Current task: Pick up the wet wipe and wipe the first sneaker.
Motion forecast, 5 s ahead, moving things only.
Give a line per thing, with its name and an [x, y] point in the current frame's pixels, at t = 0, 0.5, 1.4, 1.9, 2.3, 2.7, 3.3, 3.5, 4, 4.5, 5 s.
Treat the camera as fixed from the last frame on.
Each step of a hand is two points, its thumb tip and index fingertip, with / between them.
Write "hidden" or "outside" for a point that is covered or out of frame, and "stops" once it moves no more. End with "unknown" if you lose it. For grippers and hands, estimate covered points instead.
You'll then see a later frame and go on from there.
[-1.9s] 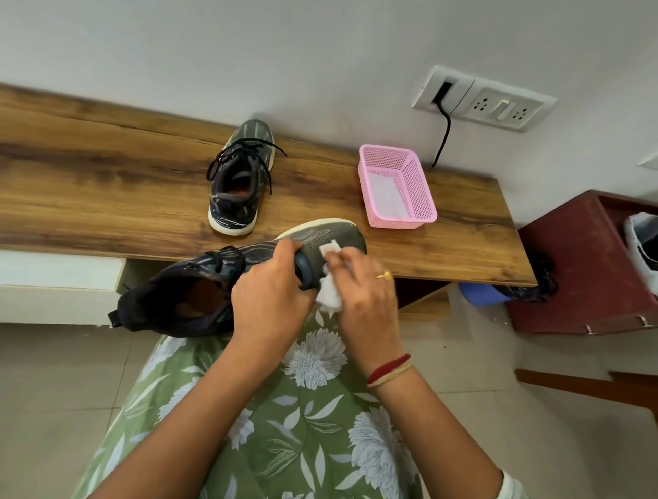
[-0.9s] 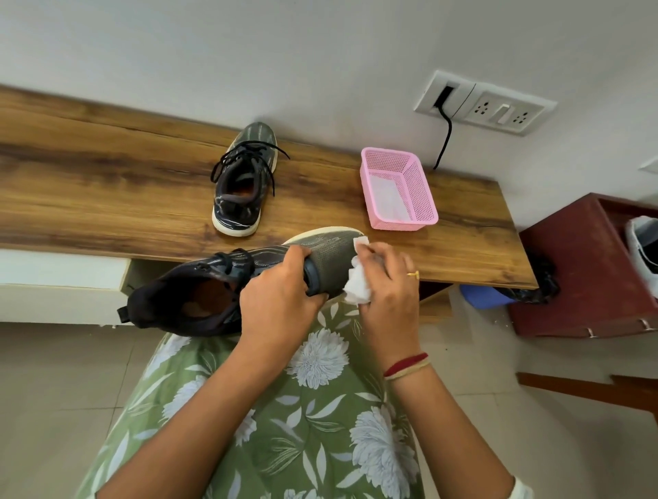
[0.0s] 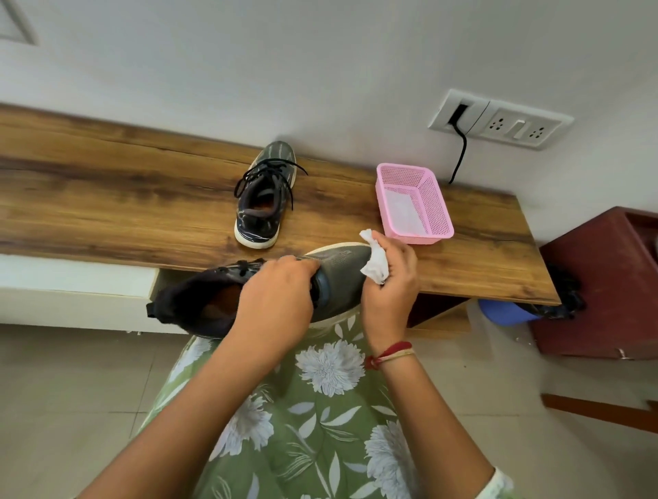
black and grey sneaker: [257, 290] [258, 313] [262, 298] [267, 285] [267, 286] [268, 286] [270, 290] [271, 293] [274, 296] stops
white wet wipe: [374, 259] [352, 257] [383, 289] [365, 260] [358, 265] [343, 278] [365, 272] [359, 277] [351, 294] [351, 299] [366, 292]
left hand: [303, 275]/[322, 250] [319, 329]/[318, 276] [311, 292]/[319, 258] [308, 283]/[311, 255] [313, 277]/[318, 259] [318, 271]/[320, 262] [323, 276]/[324, 267] [324, 279]/[326, 272] [326, 283]/[328, 277] stops
right hand: [373, 265]/[373, 230] [353, 258]/[353, 231] [367, 285]/[376, 269] [366, 260]/[366, 232] [368, 267]/[363, 241] [351, 280]/[344, 250] [373, 277]/[368, 242] [373, 285]/[363, 258] [360, 300]/[353, 271] [356, 304]/[345, 273] [372, 299]/[361, 263]

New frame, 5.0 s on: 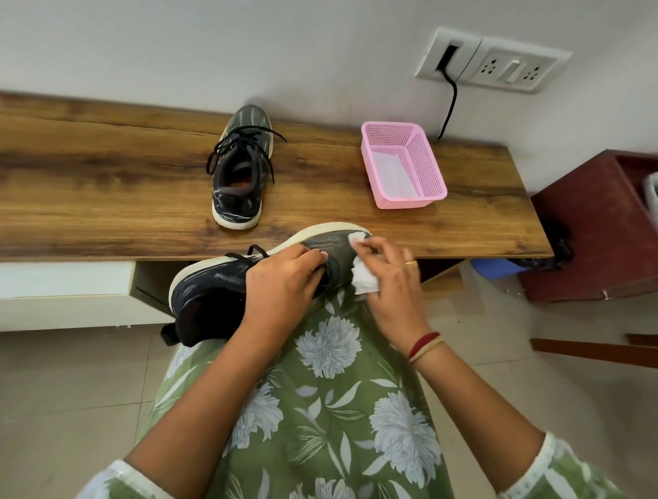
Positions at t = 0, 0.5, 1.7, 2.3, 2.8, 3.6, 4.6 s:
white wet wipe: [362, 268] [374, 257] [421, 228] [384, 222] [391, 249] [358, 258] [361, 247]
right hand: [369, 274]/[355, 237] [365, 254]/[352, 241] [411, 225]/[411, 211] [377, 234]/[380, 217] [387, 224]/[405, 205] [357, 252]/[362, 236] [365, 239]/[357, 227]

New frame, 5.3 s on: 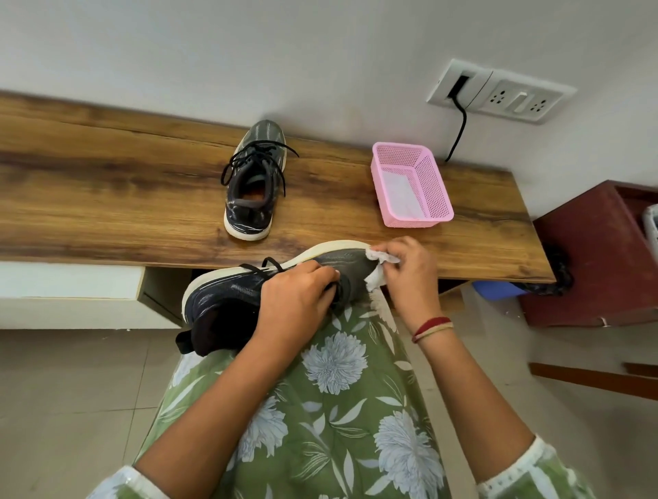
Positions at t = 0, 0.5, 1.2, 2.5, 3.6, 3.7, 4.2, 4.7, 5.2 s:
black and grey sneaker: [280, 292] [281, 294] [280, 292] [278, 299] [280, 294] [279, 290] [287, 281] stops
white wet wipe: [377, 266] [369, 282] [350, 294] [352, 264] [341, 265] [339, 260] [354, 243] [321, 262] [352, 246]
left hand: [332, 283]/[332, 278] [335, 285]/[333, 281] [333, 286]/[333, 277] [311, 335]/[301, 294] [260, 309]/[279, 268] [260, 301]/[278, 262] [276, 295]/[304, 243] [270, 289]/[310, 258] [272, 303]/[303, 277]
right hand: [387, 261]/[371, 248] [379, 274]/[365, 262] [360, 290]/[345, 274] [362, 260]/[344, 254] [348, 265]/[332, 253] [350, 259]/[332, 249] [362, 240]/[349, 235] [336, 257]/[316, 255] [363, 242]/[344, 237]

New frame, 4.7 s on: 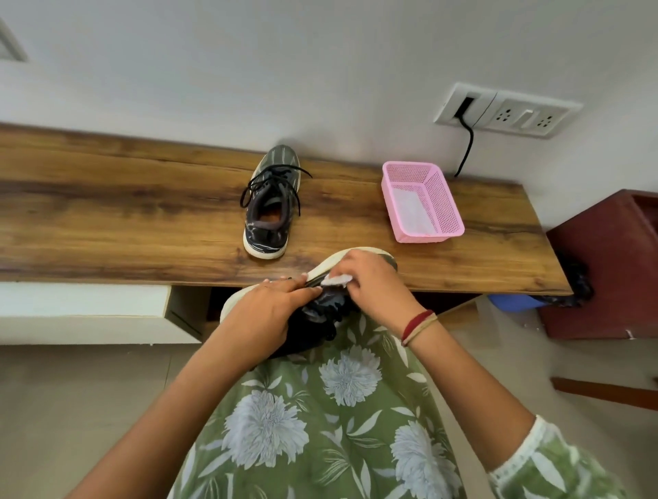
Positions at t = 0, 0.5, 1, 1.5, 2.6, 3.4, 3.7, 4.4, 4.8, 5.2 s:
white wet wipe: [336, 280] [365, 264] [361, 270] [332, 287] [345, 270] [316, 298] [327, 296] [351, 289] [330, 311] [336, 302]
left hand: [288, 307]/[325, 277] [290, 321]/[319, 295] [261, 316]/[279, 268] [257, 332]/[267, 307] [266, 336]/[281, 303] [264, 356]/[255, 333] [264, 341]/[252, 326] [295, 352]/[289, 318] [312, 322]/[287, 307] [313, 319]/[286, 305]
right hand: [350, 275]/[331, 274] [376, 260]/[357, 256] [370, 273]/[350, 263] [348, 285]/[327, 283] [361, 261]/[342, 259] [335, 299]/[313, 289] [344, 300]/[323, 288] [358, 294]/[342, 280] [347, 320]/[321, 301] [357, 315]/[334, 295]

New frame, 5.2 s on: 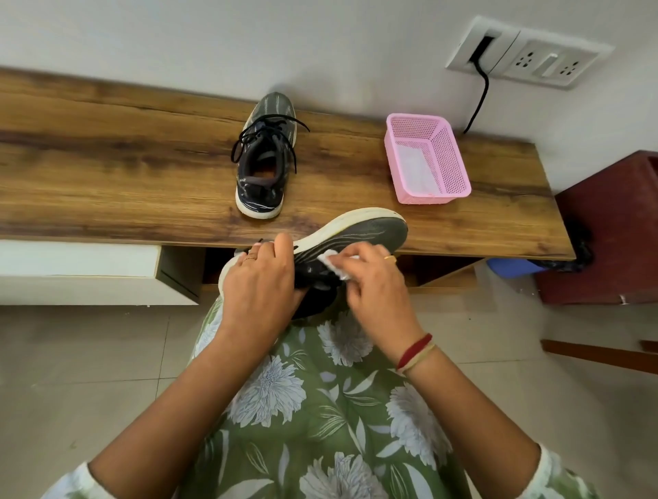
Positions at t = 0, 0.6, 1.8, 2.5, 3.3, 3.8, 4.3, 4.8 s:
white wet wipe: [334, 263] [328, 278] [320, 285] [321, 274] [305, 287] [361, 257] [362, 274] [376, 265]
left hand: [310, 280]/[281, 265] [306, 288]/[278, 269] [277, 295]/[271, 282] [277, 292]/[271, 281] [274, 306]/[274, 287] [276, 320]/[286, 275] [279, 322]/[286, 277] [278, 316]/[283, 280]
right hand: [357, 277]/[332, 256] [349, 284]/[318, 262] [347, 293]/[318, 267] [338, 290]/[314, 258] [320, 301]/[299, 276] [367, 275]/[357, 250] [374, 259]/[354, 242] [383, 250]/[366, 236]

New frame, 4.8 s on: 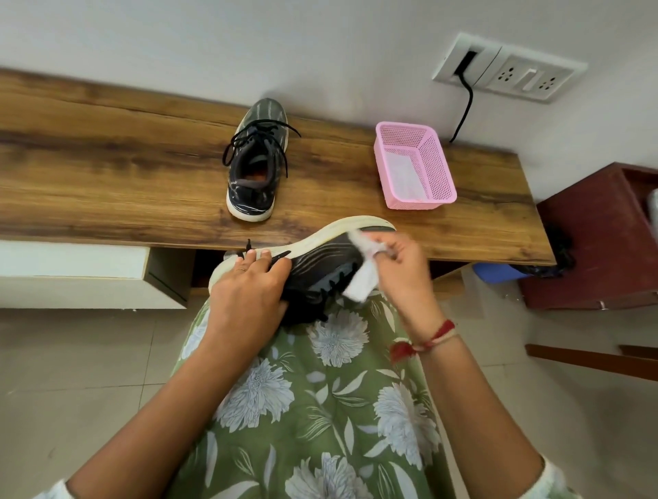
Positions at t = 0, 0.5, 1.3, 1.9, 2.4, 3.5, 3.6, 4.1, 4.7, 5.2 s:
white wet wipe: [364, 265] [356, 247] [393, 253] [346, 262] [308, 264] [310, 264] [305, 263] [311, 266] [296, 271] [377, 235]
left hand: [267, 316]/[273, 280] [268, 317]/[271, 281] [273, 302]/[279, 272] [260, 310]/[278, 272] [263, 302]/[269, 271] [258, 295]/[265, 274] [259, 291]/[264, 272] [259, 300]/[266, 277] [261, 308]/[269, 276] [272, 316]/[277, 276]
right hand: [371, 251]/[354, 237] [369, 258]/[355, 230] [411, 249]/[406, 219] [359, 248]/[343, 230] [323, 266]/[303, 252] [328, 268]/[302, 251] [320, 271]/[297, 253] [325, 273]/[303, 261] [317, 275]/[292, 264] [391, 244]/[370, 225]

